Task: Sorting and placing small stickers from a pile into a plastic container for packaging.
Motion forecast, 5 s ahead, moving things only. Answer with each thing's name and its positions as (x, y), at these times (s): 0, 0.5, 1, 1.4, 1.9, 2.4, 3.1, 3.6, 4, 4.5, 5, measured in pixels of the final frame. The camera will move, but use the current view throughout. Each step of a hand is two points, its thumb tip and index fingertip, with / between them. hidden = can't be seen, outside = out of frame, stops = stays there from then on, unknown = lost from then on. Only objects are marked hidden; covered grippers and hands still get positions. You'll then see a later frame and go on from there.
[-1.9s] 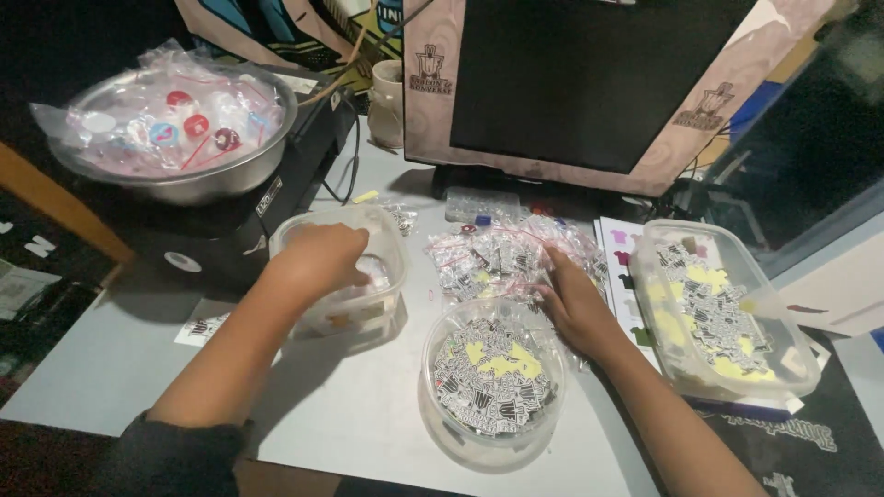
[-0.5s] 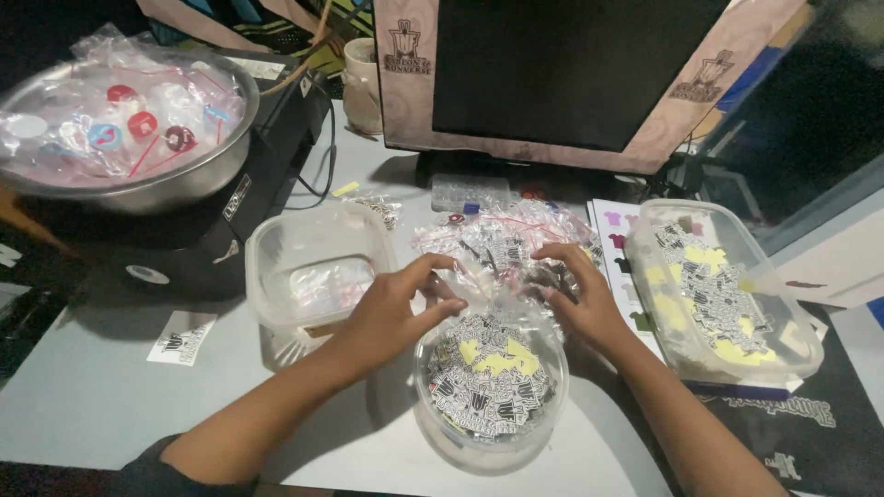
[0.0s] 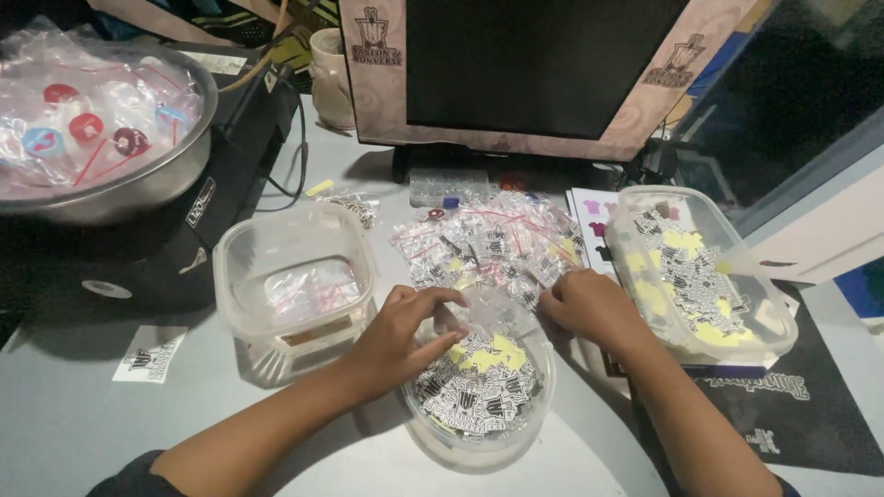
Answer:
small clear zip bag with red seal: (467, 318) (478, 321) (477, 327) (469, 320) (468, 333) (463, 336) (461, 325) (460, 326) (458, 327) (456, 326) (463, 332)
black-and-white logo sticker with yellow backing: hidden hidden hidden hidden hidden hidden hidden (484, 348) (505, 320) (495, 325) (490, 325)
left hand: (458, 337)/(469, 300) (463, 343)/(473, 309) (469, 361)/(471, 328) (471, 350)/(471, 287) (485, 363)/(479, 307) (487, 361)/(481, 307) (472, 344)/(476, 306) (471, 341)/(474, 304) (471, 344)/(476, 300) (473, 346)/(473, 299) (476, 354)/(479, 307)
right hand: (546, 301)/(560, 322) (560, 254)/(544, 255) (496, 325)/(493, 325) (492, 324)/(499, 329) (487, 338)/(499, 351) (487, 349)/(474, 340) (490, 360)/(496, 339) (492, 344)/(488, 339) (529, 299)/(520, 295) (505, 317)/(507, 319) (497, 326)/(504, 311)

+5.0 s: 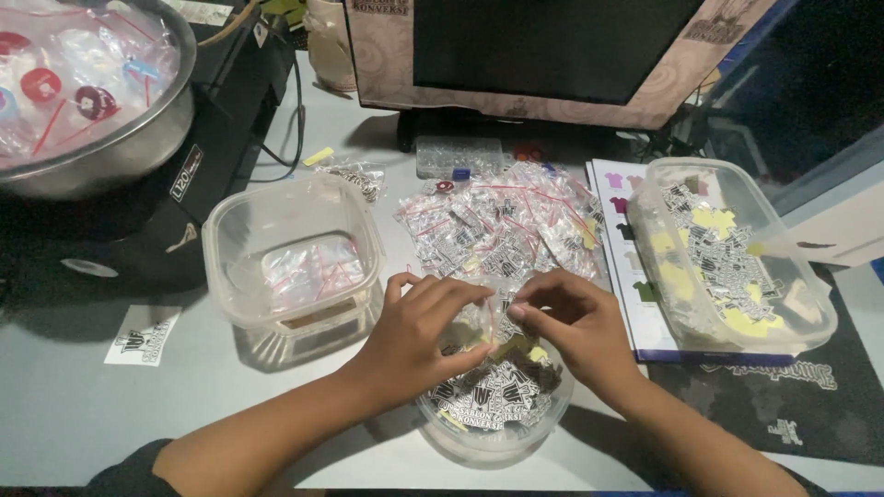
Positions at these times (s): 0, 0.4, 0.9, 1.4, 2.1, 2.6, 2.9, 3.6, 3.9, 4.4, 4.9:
small clear zip bag with red seal: (475, 322) (481, 326) (485, 327) (493, 336) (495, 346) (485, 329) (479, 314) (478, 310) (479, 311) (488, 329) (490, 330)
left hand: (489, 345)/(493, 295) (494, 354)/(491, 298) (496, 351)/(493, 301) (503, 357)/(512, 312) (512, 366)/(511, 315) (496, 353)/(500, 295) (488, 337)/(489, 286) (485, 335)/(488, 285) (484, 333)/(489, 285) (495, 351)/(498, 306) (503, 350)/(500, 298)
right hand: (512, 315)/(520, 298) (507, 325)/(506, 307) (505, 321)/(512, 310) (509, 330)/(509, 335) (500, 340)/(511, 339) (506, 324)/(490, 303) (521, 364)/(523, 349) (523, 315)/(522, 309) (525, 294)/(515, 289) (504, 326)/(511, 277) (504, 319)/(503, 304)

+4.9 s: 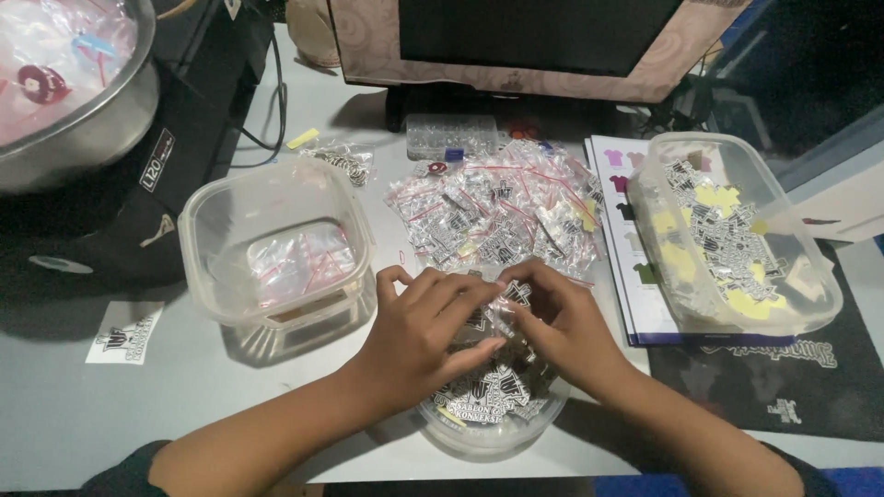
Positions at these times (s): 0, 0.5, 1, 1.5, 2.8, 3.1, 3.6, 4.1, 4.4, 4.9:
small clear zip bag with red seal: (486, 322) (498, 328) (498, 324) (486, 309) (485, 324) (476, 314) (473, 305) (467, 307) (469, 307) (478, 314)
black-and-white logo sticker with yellow backing: (510, 300) (499, 322) hidden hidden hidden hidden hidden hidden hidden hidden
left hand: (500, 342)/(496, 288) (509, 355)/(505, 297) (480, 319)/(484, 310) (474, 312)/(486, 290) (502, 358)/(489, 283) (489, 337)/(482, 290) (483, 327)/(479, 286) (483, 327)/(481, 285) (482, 328)/(480, 286) (491, 341)/(483, 294)
right hand: (500, 309)/(499, 293) (502, 327)/(507, 319) (488, 333)/(515, 322) (499, 321)/(502, 309) (500, 320)/(495, 301) (505, 303)/(497, 292) (503, 329)/(501, 325) (528, 282)/(525, 292) (512, 310)/(510, 264) (515, 305)/(515, 291)

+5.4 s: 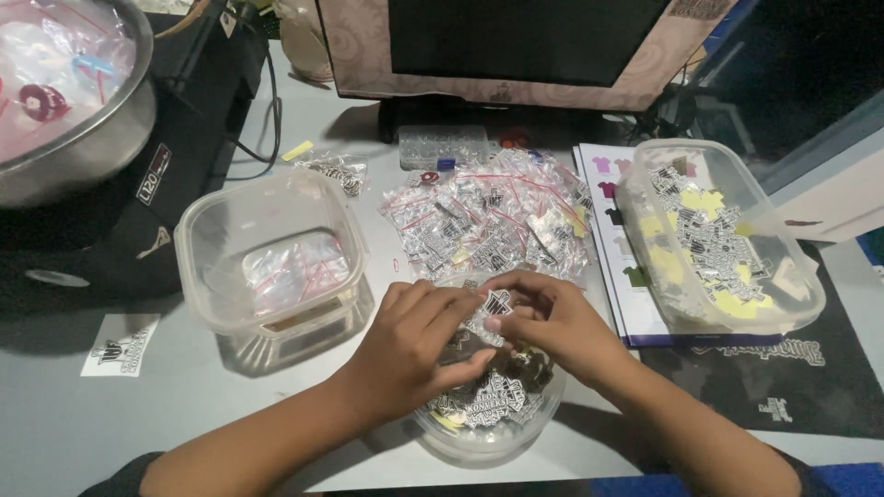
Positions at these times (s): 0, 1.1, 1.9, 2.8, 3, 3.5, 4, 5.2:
small clear zip bag with red seal: (479, 326) (476, 323) (470, 312) (483, 314) (476, 309) (473, 311) (516, 241) (499, 239)
left hand: (489, 355)/(482, 299) (467, 318)/(473, 306) (467, 313)/(466, 289) (462, 323)/(469, 305) (469, 350)/(472, 354) (457, 355)/(463, 354) (457, 333)/(463, 329) (277, 286)/(290, 289)
right hand: (487, 325)/(480, 296) (486, 328)/(504, 318) (498, 310)/(490, 308) (519, 292)/(508, 284) (526, 299)/(518, 297) (526, 294)/(526, 291) (554, 230)/(555, 191) (536, 241)/(543, 219)

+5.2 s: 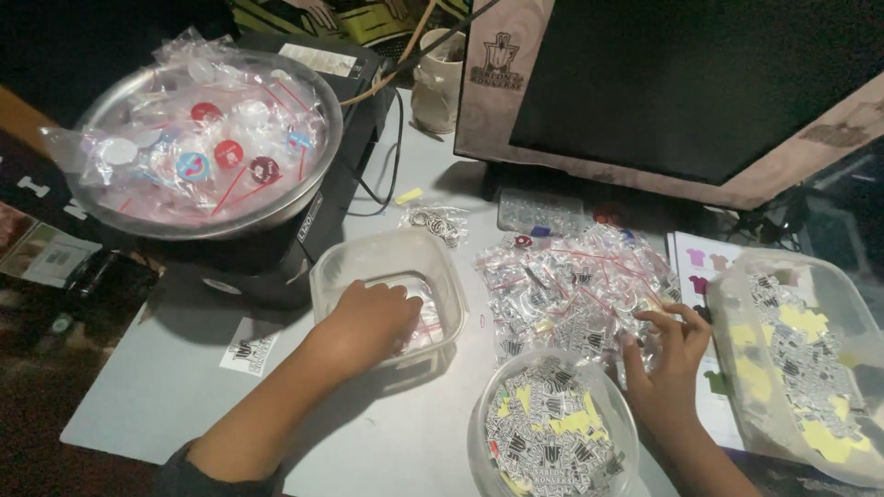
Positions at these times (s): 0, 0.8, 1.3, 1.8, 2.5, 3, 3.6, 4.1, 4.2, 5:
small clear zip bag with red seal: (417, 306) (454, 278) (580, 380) (567, 377) (566, 374) (569, 391) (565, 392) (557, 396) (557, 395) (542, 370)
left hand: (386, 328)/(396, 332) (439, 294)/(446, 285) (570, 380)/(574, 391) (542, 359)/(562, 367) (557, 372)/(561, 354) (583, 420)/(579, 366) (582, 414)/(573, 370) (574, 420)/(565, 375) (577, 425)/(569, 380) (559, 392)/(561, 344)
right hand: (626, 339)/(637, 320) (635, 336)/(641, 325) (593, 391)/(584, 362) (591, 384)/(596, 382) (595, 378)/(594, 376) (588, 402)/(590, 403) (584, 402)/(584, 401) (588, 409)/(572, 398) (589, 417)/(570, 405) (571, 371)/(572, 342)

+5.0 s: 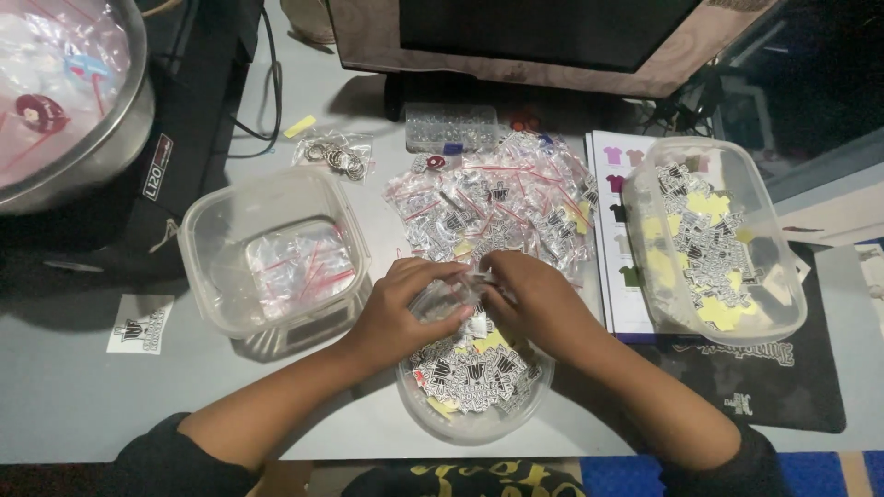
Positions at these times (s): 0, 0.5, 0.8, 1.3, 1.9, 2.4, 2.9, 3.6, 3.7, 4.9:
small clear zip bag with red seal: (446, 298) (456, 301) (464, 305) (470, 308) (481, 305) (484, 318) (490, 328) (484, 330) (481, 337) (483, 289)
black-and-white logo sticker with yellow backing: (479, 279) (498, 286) (491, 296) (492, 296) (490, 299) hidden hidden hidden hidden hidden
left hand: (465, 317)/(464, 269) (474, 327)/(474, 277) (480, 323)/(479, 283) (481, 323)/(479, 283) (480, 320)/(478, 283) (469, 314)/(475, 300) (480, 330)/(483, 320) (479, 331)/(483, 322) (478, 328)/(479, 323) (492, 486)/(517, 423)
right hand: (481, 292)/(482, 263) (502, 291)/(511, 305) (493, 313)/(500, 325) (498, 302)/(491, 290) (485, 300)/(482, 281) (481, 323)/(481, 310) (488, 336)/(493, 324) (478, 337)/(486, 323) (477, 340)/(486, 320) (508, 303)/(518, 299)

